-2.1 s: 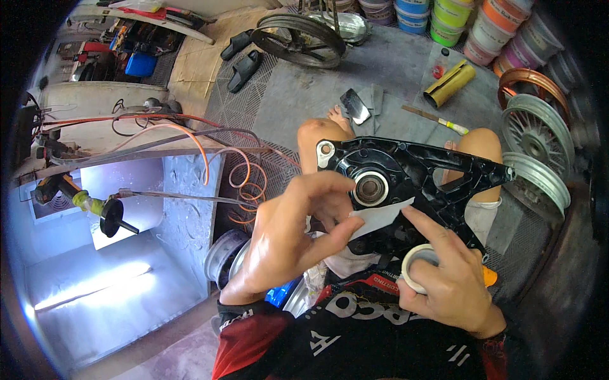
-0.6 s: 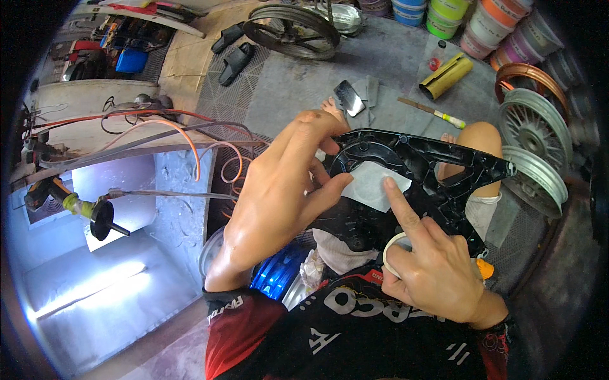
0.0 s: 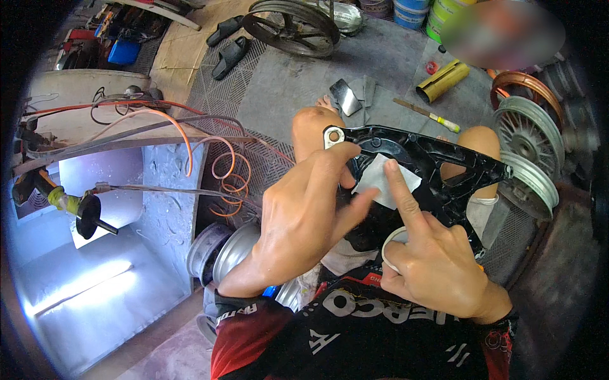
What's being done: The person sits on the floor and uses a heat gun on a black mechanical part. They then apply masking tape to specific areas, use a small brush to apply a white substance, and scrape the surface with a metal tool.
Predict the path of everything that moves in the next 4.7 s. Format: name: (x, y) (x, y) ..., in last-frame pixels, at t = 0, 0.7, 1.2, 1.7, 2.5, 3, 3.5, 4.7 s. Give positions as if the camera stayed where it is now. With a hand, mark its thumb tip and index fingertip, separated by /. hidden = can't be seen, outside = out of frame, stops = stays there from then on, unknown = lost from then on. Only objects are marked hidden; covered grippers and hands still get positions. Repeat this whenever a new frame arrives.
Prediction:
roll of masking tape: (401, 249) (399, 246) (402, 246) (407, 244) (410, 260) (409, 246) hidden (393, 250)
left hand: (365, 191)/(352, 150) (362, 176)/(348, 164) (366, 176)/(346, 180) (356, 177)/(336, 182) (357, 180)/(342, 177) (356, 180)/(343, 177) (352, 179)/(342, 176) (321, 237)/(312, 192)
right hand: (399, 265)/(408, 257) (400, 258)/(410, 253) (401, 260)/(411, 253) (405, 260)/(417, 253) (407, 270)/(393, 212) (419, 254)/(382, 196) (412, 250)/(374, 193) (405, 253)/(373, 191)

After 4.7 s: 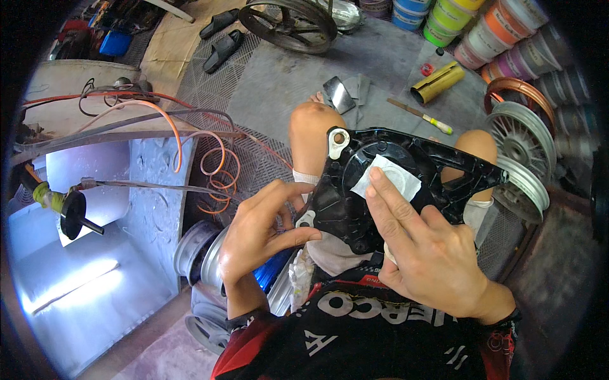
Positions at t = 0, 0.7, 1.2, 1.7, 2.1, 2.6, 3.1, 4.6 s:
black metal swingarm: (417, 188) (411, 191) (410, 190) (408, 191) (408, 197) stops
roll of masking tape: (395, 252) (409, 268) (417, 253) (401, 244) (467, 252) (485, 271) (486, 252) (429, 290)
small piece of masking tape: hidden hidden hidden hidden hidden hidden (435, 252) (383, 289)
left hand: (319, 238)/(310, 191) (320, 234)/(310, 189) (318, 233)/(307, 189) (320, 235)/(307, 191) (405, 289)/(395, 229) (439, 259)/(445, 252) (417, 252)/(423, 244) (390, 290)/(389, 282)
right hand: (406, 255)/(376, 192) (407, 277)/(394, 211) (413, 263)/(405, 188) (404, 256)/(382, 182) (456, 273)/(469, 191) (448, 276)/(473, 222) (446, 255)/(477, 204) (400, 299)/(432, 275)

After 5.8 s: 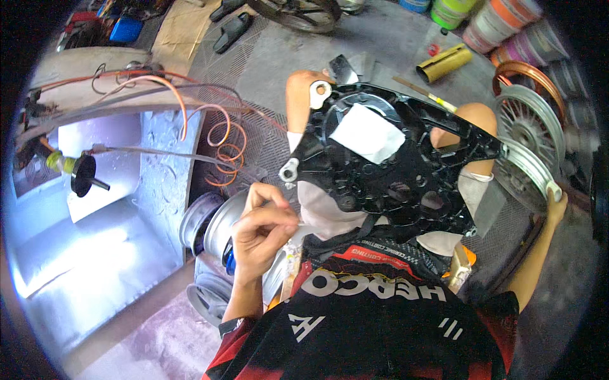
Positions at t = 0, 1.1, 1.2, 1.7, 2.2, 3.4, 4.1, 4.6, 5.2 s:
small piece of masking tape: (302, 231) (354, 212) (353, 210) (355, 204) (353, 205) (357, 206) (356, 207) (354, 206) (351, 204)
left hand: (301, 228)/(296, 222) (344, 213)/(345, 195) (343, 213)/(344, 194) (340, 213)/(345, 186) (307, 188)/(259, 155) (316, 184)/(296, 164) (315, 183)/(295, 163) (307, 180)/(294, 163) (311, 178)/(297, 164)
right hand: (549, 186)/(563, 189) (375, 262)/(364, 218) (373, 257)/(362, 212) (376, 254)/(361, 205) (376, 251)/(357, 205) (374, 255)/(353, 209) (368, 253)/(362, 205) (370, 248)/(356, 201) (364, 245)/(349, 203)

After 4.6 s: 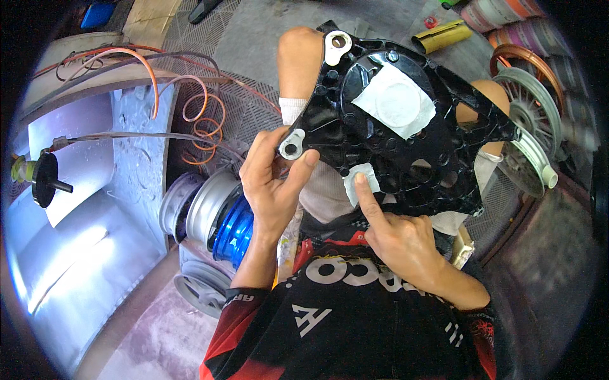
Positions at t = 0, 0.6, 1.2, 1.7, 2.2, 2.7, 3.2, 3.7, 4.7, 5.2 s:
black metal swingarm: (412, 131) (412, 132) (403, 136) (387, 131) (388, 135) (425, 127) (411, 119) (405, 126) (394, 122) (392, 122)
small piece of masking tape: (361, 182) (359, 180) (346, 186) (359, 176) stops
white-handled craft knife: hidden hidden hidden (508, 170) (431, 163) (455, 165) (482, 167) (546, 237) (402, 237) (400, 237)
left hand: (306, 151)/(291, 130) (312, 148)/(294, 131) (278, 158)/(262, 137) (234, 146)/(223, 128) (227, 157)/(210, 139) (271, 151)/(246, 129) (304, 141)/(284, 125) (314, 138)/(292, 120) (316, 140)/(285, 116) (315, 139)/(285, 118)
right hand: (375, 229)/(364, 176) (370, 225)/(357, 178) (366, 235)/(350, 188) (392, 250)/(396, 193) (440, 158)/(435, 164) (436, 154)/(433, 158) (474, 170)/(474, 174) (529, 253)/(538, 218) (386, 216)/(380, 211) (383, 215)/(376, 211)

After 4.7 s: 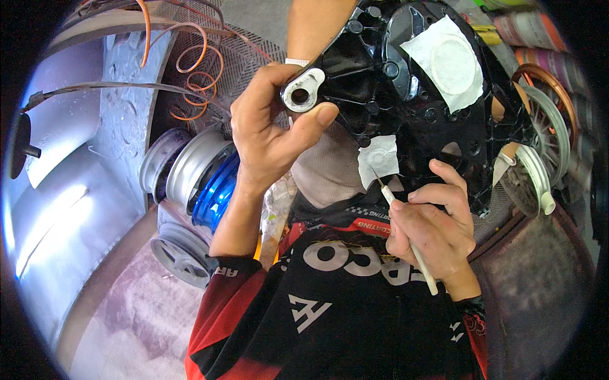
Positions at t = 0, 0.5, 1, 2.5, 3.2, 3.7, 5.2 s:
black metal swingarm: (433, 109) (431, 109) (432, 110) (432, 108) (432, 109) (431, 109) (421, 95)
white-handled craft knife: (407, 236) (405, 235) (405, 232) (428, 224) (427, 222) (431, 217) (458, 194)
left hand: (334, 108)/(301, 74) (334, 108)/(300, 75) (333, 110)/(301, 78) (332, 109)/(300, 75) (333, 110)/(302, 74) (333, 111)/(300, 76) (349, 109)/(320, 72)
right hand: (397, 212)/(395, 206) (395, 210)/(391, 205) (397, 212)/(391, 207) (412, 208)/(410, 199) (410, 209)/(409, 198) (411, 208)/(411, 201) (408, 180)/(412, 171)

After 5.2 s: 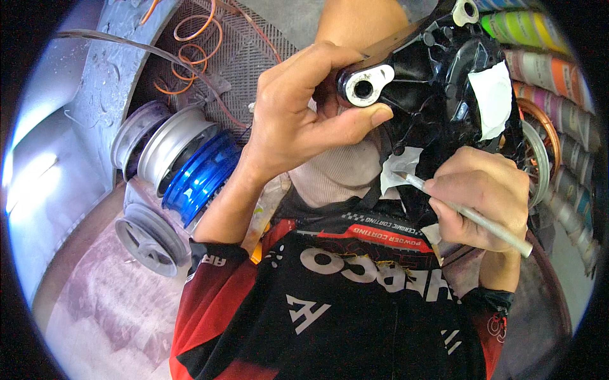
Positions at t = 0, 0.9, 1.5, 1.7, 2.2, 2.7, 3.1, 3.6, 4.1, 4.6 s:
white-handled craft knife: (463, 212) (465, 193) (474, 179) (479, 180) (468, 200) (468, 193) (471, 188) (465, 204) (468, 204) (454, 222)
left hand: (380, 114)/(359, 68) (384, 117)/(363, 68) (380, 116)/(359, 68) (377, 118)/(358, 71) (373, 120)/(352, 70) (372, 120)/(352, 69) (368, 118)/(350, 73) (364, 120)/(342, 73) (361, 122)/(333, 73) (362, 120)/(329, 71)
right hand: (428, 195)/(437, 187) (422, 183)/(425, 172) (434, 171)/(435, 156) (441, 171)/(447, 156) (429, 188)/(444, 175) (429, 182)/(444, 168) (435, 177)/(447, 166) (441, 182)/(451, 179) (443, 184)/(454, 186) (435, 199)/(435, 186)

